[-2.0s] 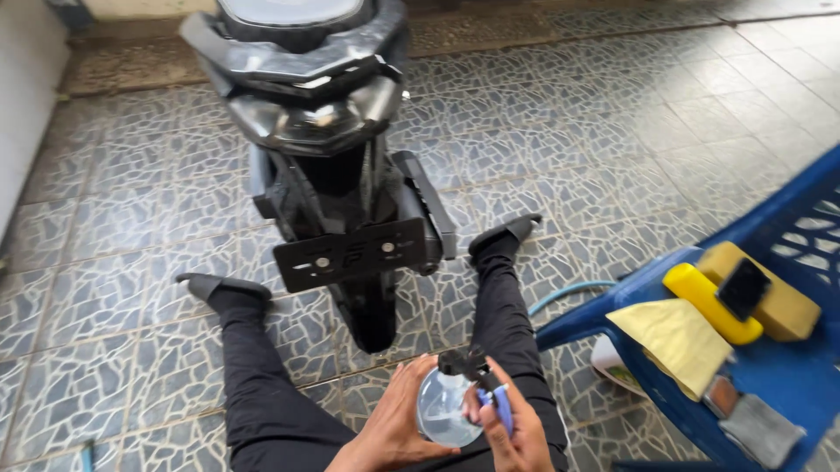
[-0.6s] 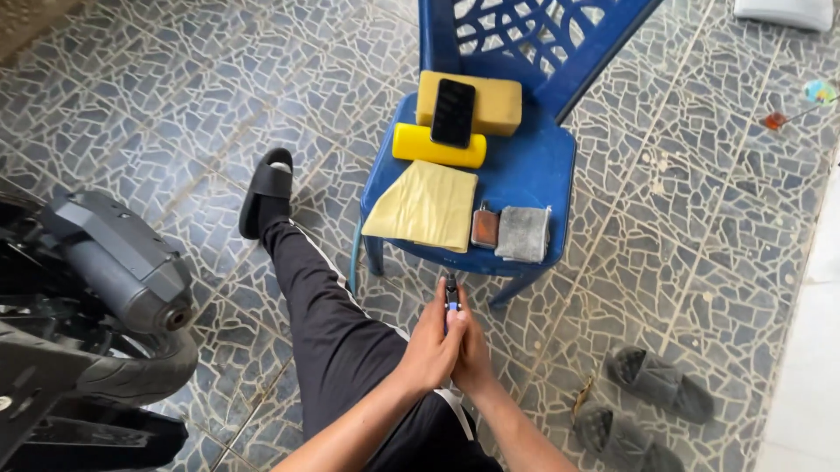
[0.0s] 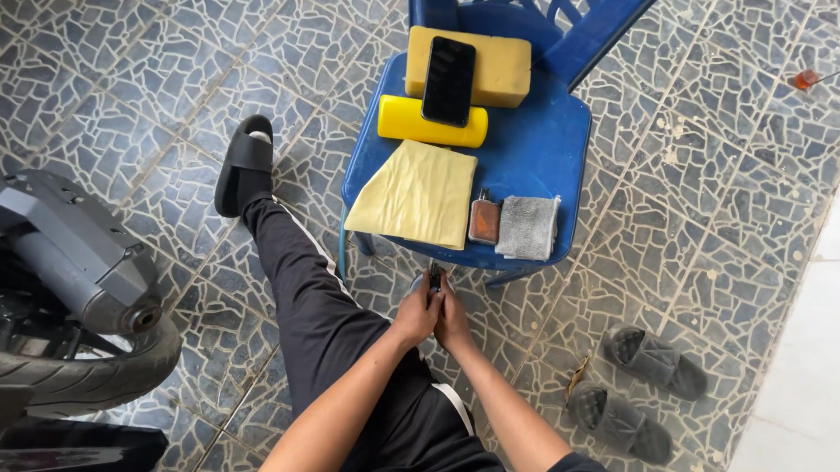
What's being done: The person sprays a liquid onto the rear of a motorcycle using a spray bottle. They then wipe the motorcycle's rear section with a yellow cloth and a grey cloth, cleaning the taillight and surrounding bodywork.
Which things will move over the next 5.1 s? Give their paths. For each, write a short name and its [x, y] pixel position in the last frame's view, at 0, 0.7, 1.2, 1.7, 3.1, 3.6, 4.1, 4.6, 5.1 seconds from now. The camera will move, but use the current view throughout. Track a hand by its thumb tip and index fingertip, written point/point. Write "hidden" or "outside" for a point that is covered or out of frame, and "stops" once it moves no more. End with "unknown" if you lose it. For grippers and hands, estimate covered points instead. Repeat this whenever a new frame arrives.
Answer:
clear spray bottle with blue and black trigger: [430, 286] [430, 301] [441, 337] stops
yellow cloth: [417, 197] [417, 197] [404, 230] [312, 327] outside outside outside outside outside
left hand: [438, 293]/[426, 271] [361, 244]/[382, 264] [358, 251]/[361, 252] [266, 336]/[257, 320] outside outside outside outside outside
right hand: [431, 290]/[438, 263] [424, 296]/[430, 283] [421, 297]/[429, 283] [352, 380]/[339, 355] outside outside outside outside outside

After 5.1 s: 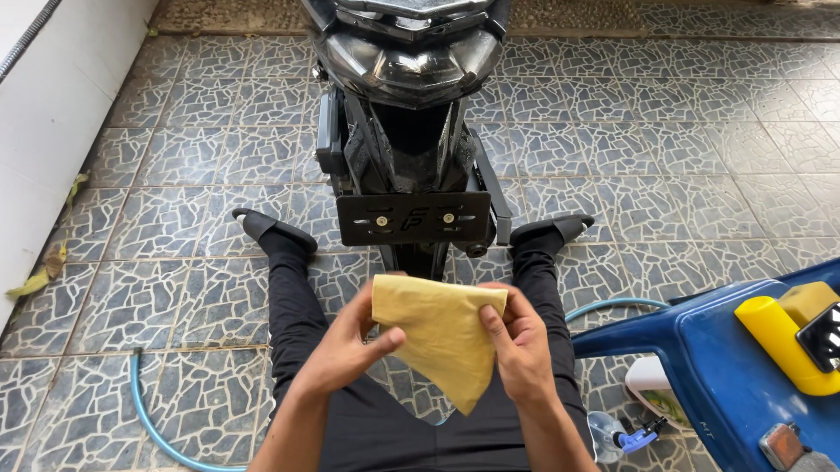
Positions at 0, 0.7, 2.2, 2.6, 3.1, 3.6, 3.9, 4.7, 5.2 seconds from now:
yellow cloth: [444, 334] [436, 332] [469, 315] [532, 294] [827, 329] [820, 311] outside [802, 330] [802, 330]
grey cloth: [810, 464] [810, 464] [810, 464] [810, 464] [810, 464] [810, 464] [810, 464] [827, 433] [629, 311]
left hand: [407, 338]/[406, 282] [398, 305]/[409, 288] [455, 304]/[453, 300] [502, 297]/[495, 265] [737, 322]/[723, 296] [741, 329]/[755, 305] [802, 362]/[823, 346] outside [637, 291]/[648, 283]
right hand: [483, 313]/[476, 291] [456, 363]/[458, 307] [474, 310]/[513, 264] [540, 310]/[571, 291] [792, 371]/[780, 364] [753, 336]/[778, 328] [817, 382]/[828, 371] outside [678, 303]/[692, 276]

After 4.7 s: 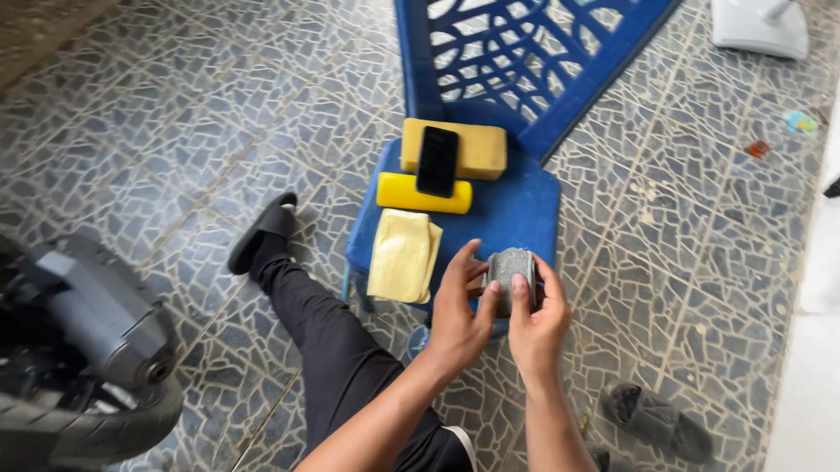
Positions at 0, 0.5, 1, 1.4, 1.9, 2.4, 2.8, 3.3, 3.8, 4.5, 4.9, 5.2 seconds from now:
grey cloth: [511, 279] [311, 369] outside outside outside outside outside outside outside outside outside outside
left hand: [492, 285]/[473, 242] [249, 422]/[268, 378] outside outside outside outside outside outside outside outside outside outside
right hand: [514, 277]/[527, 256] [275, 418]/[273, 364] outside outside outside outside outside outside outside outside outside outside

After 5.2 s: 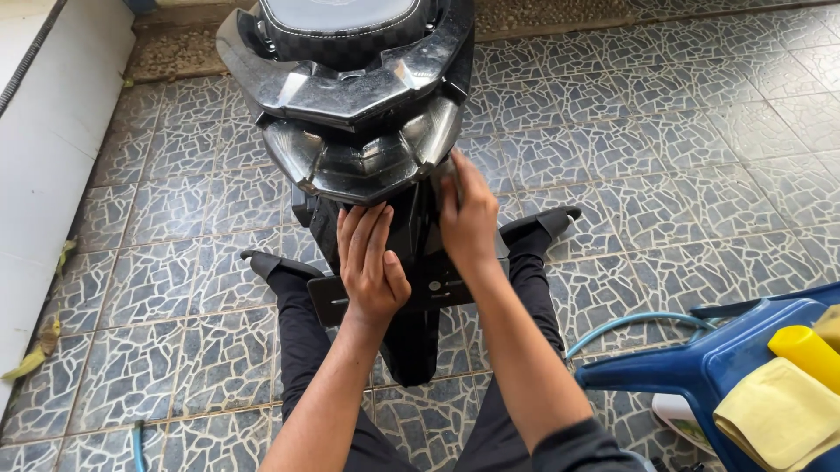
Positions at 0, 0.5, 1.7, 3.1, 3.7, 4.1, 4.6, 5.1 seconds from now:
grey cloth: [446, 181] [442, 220] [448, 239] [455, 227] [399, 225] [379, 259] [389, 280] [378, 247]
left hand: [390, 249]/[392, 205] [388, 247]/[392, 204] [387, 245]/[391, 200] [383, 249]/[389, 201] [372, 279]/[371, 231] [376, 306]/[343, 267] [387, 291]/[369, 269] [400, 282]/[382, 241]
right hand: [444, 179]/[449, 154] [436, 243]/[438, 210] [439, 256]/[427, 249] [457, 240]/[441, 223] [400, 243]/[384, 216] [391, 285]/[373, 244] [398, 280]/[408, 258] [411, 250]/[391, 235]

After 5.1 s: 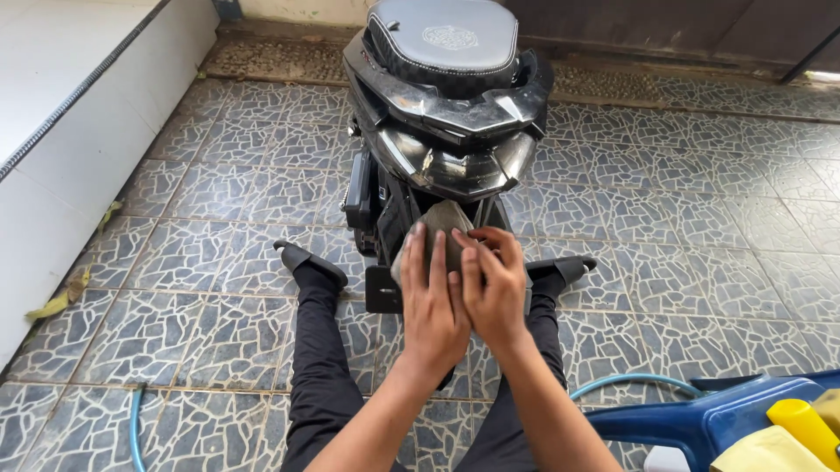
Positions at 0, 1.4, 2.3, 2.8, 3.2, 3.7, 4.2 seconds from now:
grey cloth: [440, 239] [405, 200] [383, 183] [404, 238] [403, 242] [381, 246] [383, 255]
left hand: [454, 273]/[444, 234] [416, 215]/[396, 183] [413, 187]/[385, 180] [409, 265]/[406, 228] [411, 264]/[404, 230] [430, 273]/[421, 247] [413, 280]/[420, 267]
right hand: [468, 247]/[452, 231] [470, 239]/[484, 196] [466, 245]/[480, 200] [471, 244]/[484, 199] [469, 242]/[482, 196] stops

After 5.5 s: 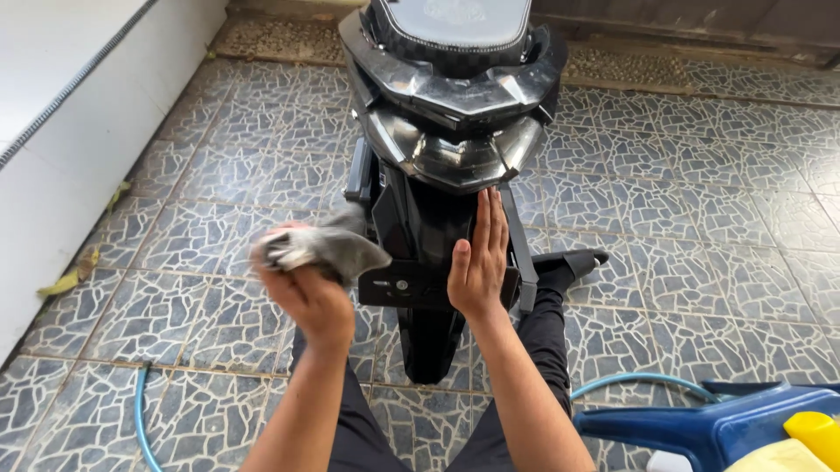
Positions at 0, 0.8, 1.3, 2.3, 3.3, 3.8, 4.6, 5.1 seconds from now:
grey cloth: [328, 249] [389, 233] [431, 236] [431, 237] [490, 156] [453, 168] [508, 157] [531, 149]
left hand: [295, 249]/[294, 232] [389, 261]/[395, 247] [432, 272]/[452, 251] [409, 272]/[439, 244] [404, 193]/[424, 143] [399, 199]/[429, 149] [446, 195]/[463, 151] [463, 193]/[476, 161]
right hand: [463, 239]/[481, 192] [463, 240]/[482, 192] [451, 234]/[480, 193] [450, 272]/[439, 225] [523, 147]/[505, 118] [482, 160]/[489, 140] [530, 153]/[519, 123] [534, 172]/[531, 133]

